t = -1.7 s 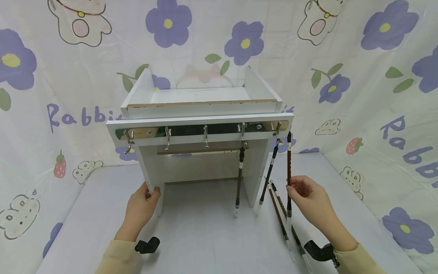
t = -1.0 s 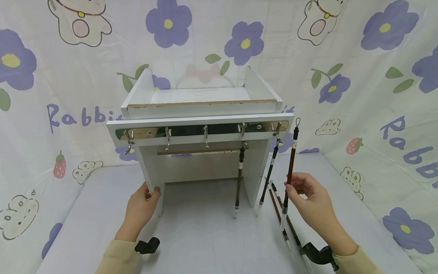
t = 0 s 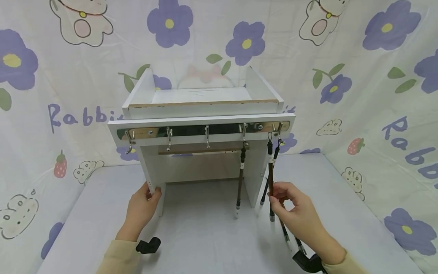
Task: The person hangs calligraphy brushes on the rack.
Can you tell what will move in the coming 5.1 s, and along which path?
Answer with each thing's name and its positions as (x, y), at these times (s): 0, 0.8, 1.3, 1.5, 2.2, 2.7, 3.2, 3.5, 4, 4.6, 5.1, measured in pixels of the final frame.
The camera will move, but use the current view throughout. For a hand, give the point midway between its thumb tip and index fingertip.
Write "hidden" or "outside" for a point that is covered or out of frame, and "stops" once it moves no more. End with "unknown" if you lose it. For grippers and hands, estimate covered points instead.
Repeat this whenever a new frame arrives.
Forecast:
reddish-brown calligraphy brush: (271, 186) (247, 188) (230, 192) (229, 193) (229, 193) (228, 192) (222, 190) (217, 187) (209, 183) stops
right hand: (270, 189) (249, 190) (235, 194) (233, 194) (233, 194) (232, 193) (226, 192) (221, 191) (212, 184) (211, 184) (220, 188)

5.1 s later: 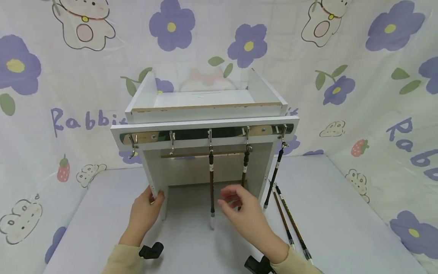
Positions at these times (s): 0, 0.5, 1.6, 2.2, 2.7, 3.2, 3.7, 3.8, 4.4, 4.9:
gold-lettered brown calligraphy brush: (295, 228) (295, 228) (295, 228) (295, 228) (295, 228) (294, 228) (294, 227) (294, 226) (300, 221) (301, 211)
right hand: (223, 191) (254, 193) (291, 200) (291, 207) (290, 209) (287, 209) (288, 210) (288, 210) (292, 204) (294, 193)

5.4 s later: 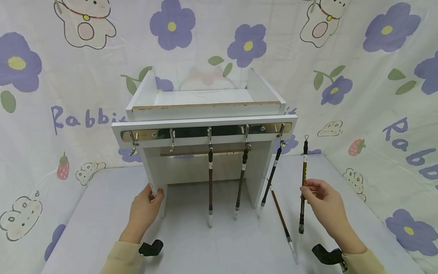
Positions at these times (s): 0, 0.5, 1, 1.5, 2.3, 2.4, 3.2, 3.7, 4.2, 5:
gold-lettered brown calligraphy brush: (303, 194) (304, 190) (305, 188) (293, 187) (273, 190) (270, 190) (242, 196) (227, 198) (215, 199) (202, 197)
right hand: (298, 181) (300, 178) (302, 177) (291, 180) (274, 188) (270, 189) (244, 191) (229, 194) (217, 194) (206, 191)

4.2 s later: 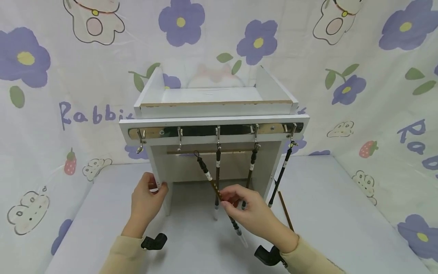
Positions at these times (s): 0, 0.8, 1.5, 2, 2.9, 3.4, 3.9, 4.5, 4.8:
gold-lettered brown calligraphy brush: (222, 199) (209, 196) (208, 197) (210, 198) (193, 201) (187, 195) (187, 193) (186, 188) (186, 188)
right hand: (225, 194) (214, 192) (212, 191) (215, 193) (201, 205) (195, 198) (195, 196) (212, 199) (237, 196)

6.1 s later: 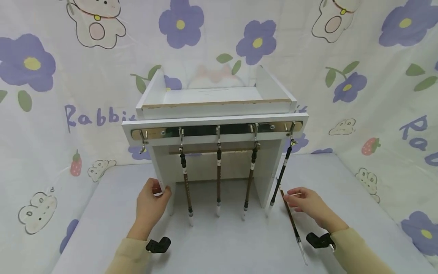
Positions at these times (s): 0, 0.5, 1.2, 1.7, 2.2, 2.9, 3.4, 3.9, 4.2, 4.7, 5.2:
slender orange-brown calligraphy brush: (292, 218) (292, 218) (292, 218) (292, 218) (292, 218) (294, 215) (292, 213) (292, 211) (303, 206) (310, 190) (310, 185)
left hand: (175, 182) (176, 183) (175, 181) (177, 172) (178, 175) stops
right hand: (283, 189) (283, 196) (284, 196) (284, 197) (285, 198) (285, 197) (285, 198) (287, 198) (296, 189) (305, 174) (306, 168)

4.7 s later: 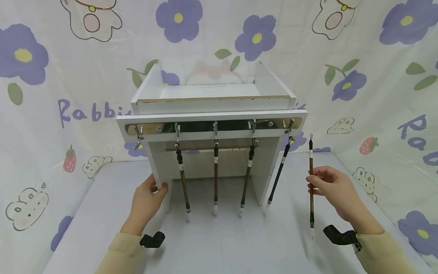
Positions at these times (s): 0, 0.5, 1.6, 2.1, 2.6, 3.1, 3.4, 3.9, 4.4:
slender orange-brown calligraphy brush: (311, 187) (313, 181) (309, 170) (288, 176) (258, 178) (241, 183) (236, 184) (229, 187) (220, 186)
right hand: (303, 173) (304, 166) (303, 166) (284, 170) (256, 175) (240, 177) (234, 178) (225, 178) (215, 179)

